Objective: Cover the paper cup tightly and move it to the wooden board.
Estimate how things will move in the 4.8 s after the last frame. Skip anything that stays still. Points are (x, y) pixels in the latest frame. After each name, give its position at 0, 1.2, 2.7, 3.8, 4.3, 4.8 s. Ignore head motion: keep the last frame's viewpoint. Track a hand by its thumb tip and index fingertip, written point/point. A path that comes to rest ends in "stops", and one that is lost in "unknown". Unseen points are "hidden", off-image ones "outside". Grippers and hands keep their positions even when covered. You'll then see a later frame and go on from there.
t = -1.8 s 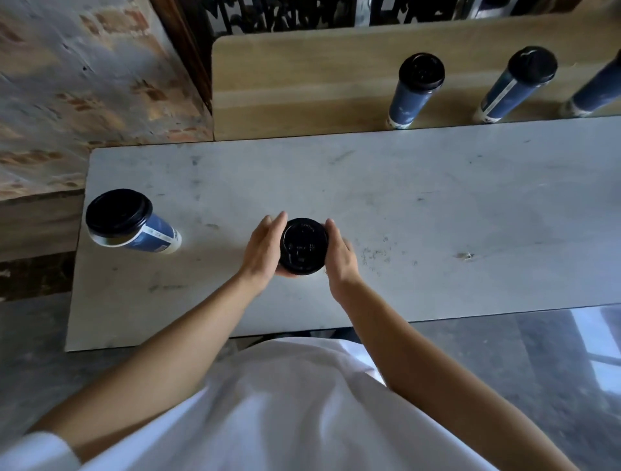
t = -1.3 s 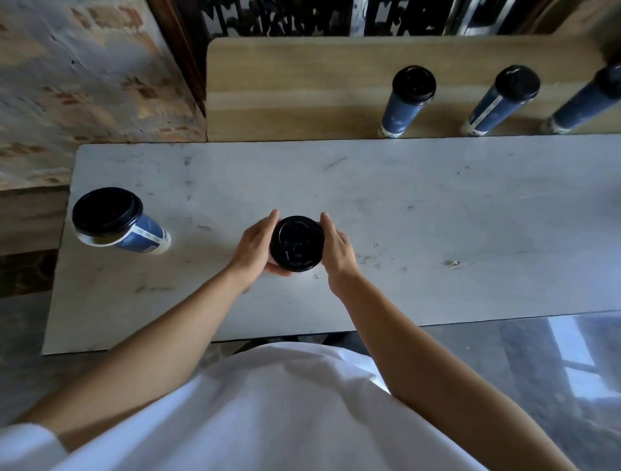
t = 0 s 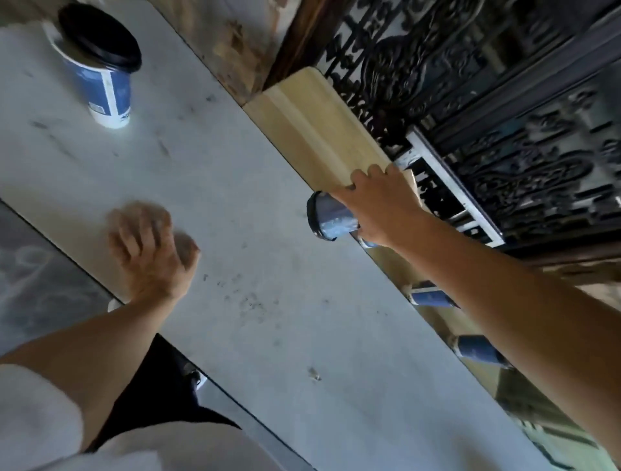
blue paper cup with black lid: (351, 210) (351, 158) (348, 161) (359, 166) stops
right hand: (363, 227)/(337, 188) (367, 167)/(336, 131) (366, 167)/(336, 135) (375, 174)/(347, 143) stops

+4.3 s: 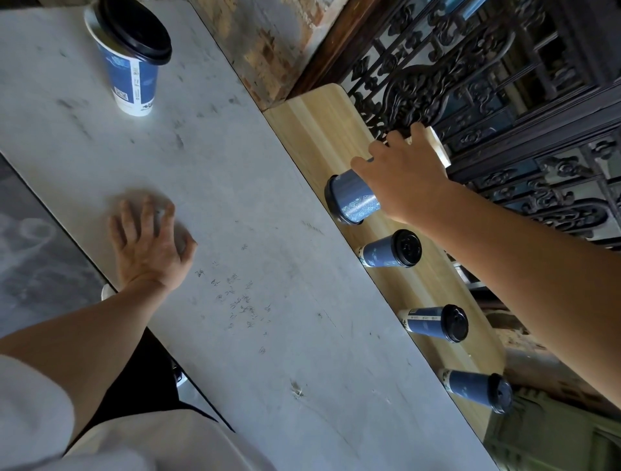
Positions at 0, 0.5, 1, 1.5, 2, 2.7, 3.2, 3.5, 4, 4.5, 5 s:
blue paper cup with black lid: (373, 184) (370, 186) (364, 187) (360, 174) (355, 173) (348, 182) stops
blue paper cup with black lid: (130, 56) (130, 56) (130, 56) (130, 56) (130, 56) (130, 56) (130, 56) (130, 56) (130, 56) (147, 63) (176, 122)
left hand: (191, 240)/(167, 212) (189, 239)/(165, 209) (189, 242)/(166, 210) (191, 241)/(167, 209) (190, 240)/(167, 207) (189, 238)/(165, 208) (189, 243)/(168, 212) (142, 245)/(164, 216) (57, 107)/(72, 115) (130, 90)/(158, 61) (160, 154)/(189, 116)
right hand: (384, 194)/(363, 162) (385, 194)/(362, 163) (377, 193)/(355, 165) (339, 181)/(366, 164) (333, 179)/(363, 176) (326, 190)/(351, 188) (242, 264)/(270, 242) (200, 254)/(244, 242) (92, 163)/(118, 158) (128, 35)/(168, 20) (154, 109)/(201, 86)

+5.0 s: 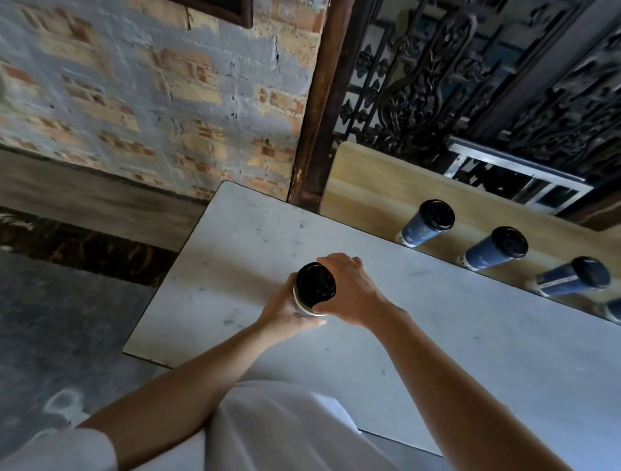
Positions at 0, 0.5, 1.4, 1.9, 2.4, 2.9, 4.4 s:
blue paper cup with black lid: (314, 289) (317, 298) (318, 299) (318, 301) (325, 305) (325, 305) (331, 288)
left hand: (325, 321)/(315, 277) (331, 324)/(321, 281) (303, 275)/(313, 285) (306, 278)/(315, 281) (308, 280)/(320, 285) (304, 281)/(316, 288) (310, 267)/(338, 263)
right hand: (313, 300)/(318, 257) (322, 309)/(322, 269) (319, 317)/(323, 270) (315, 316)/(320, 268) (350, 295)/(334, 294) (349, 296)/(337, 296) (353, 291)/(338, 267)

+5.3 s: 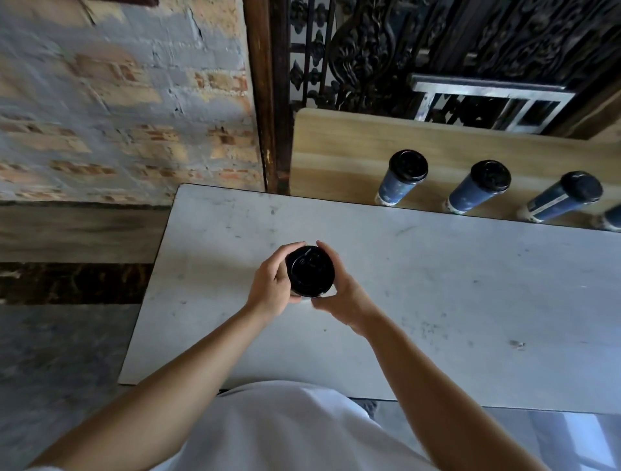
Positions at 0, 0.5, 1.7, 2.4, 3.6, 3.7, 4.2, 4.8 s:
blue paper cup with black lid: (310, 272) (303, 267) (311, 274) (321, 264) (424, 215) (423, 201) (409, 197) (408, 203)
left hand: (281, 262)/(308, 244) (275, 260)/(297, 242) (291, 271)/(301, 247) (300, 264)/(301, 246) (332, 325)/(294, 316) (328, 324)/(295, 315) stops
right hand: (313, 305)/(316, 247) (290, 300)/(304, 248) (333, 271)/(318, 267) (345, 249)/(324, 257) (432, 220)/(390, 214) (433, 208)/(389, 205) (419, 210)/(370, 200) (414, 217)/(379, 201)

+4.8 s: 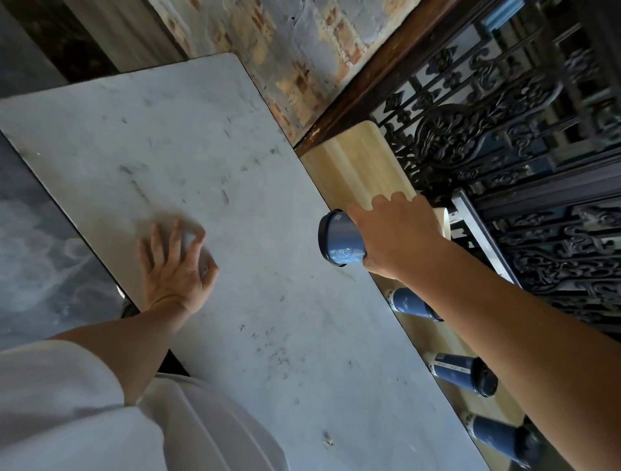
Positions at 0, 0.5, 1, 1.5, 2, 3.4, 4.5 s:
blue paper cup with black lid: (374, 234) (373, 238) (376, 240) (387, 237) (388, 239) (335, 194) (351, 181)
right hand: (366, 249)/(356, 211) (370, 247)/(365, 221) (378, 245)/(367, 228) (387, 241)/(377, 222) (389, 242)/(379, 224) (320, 195)/(335, 194) (327, 183)/(353, 186)

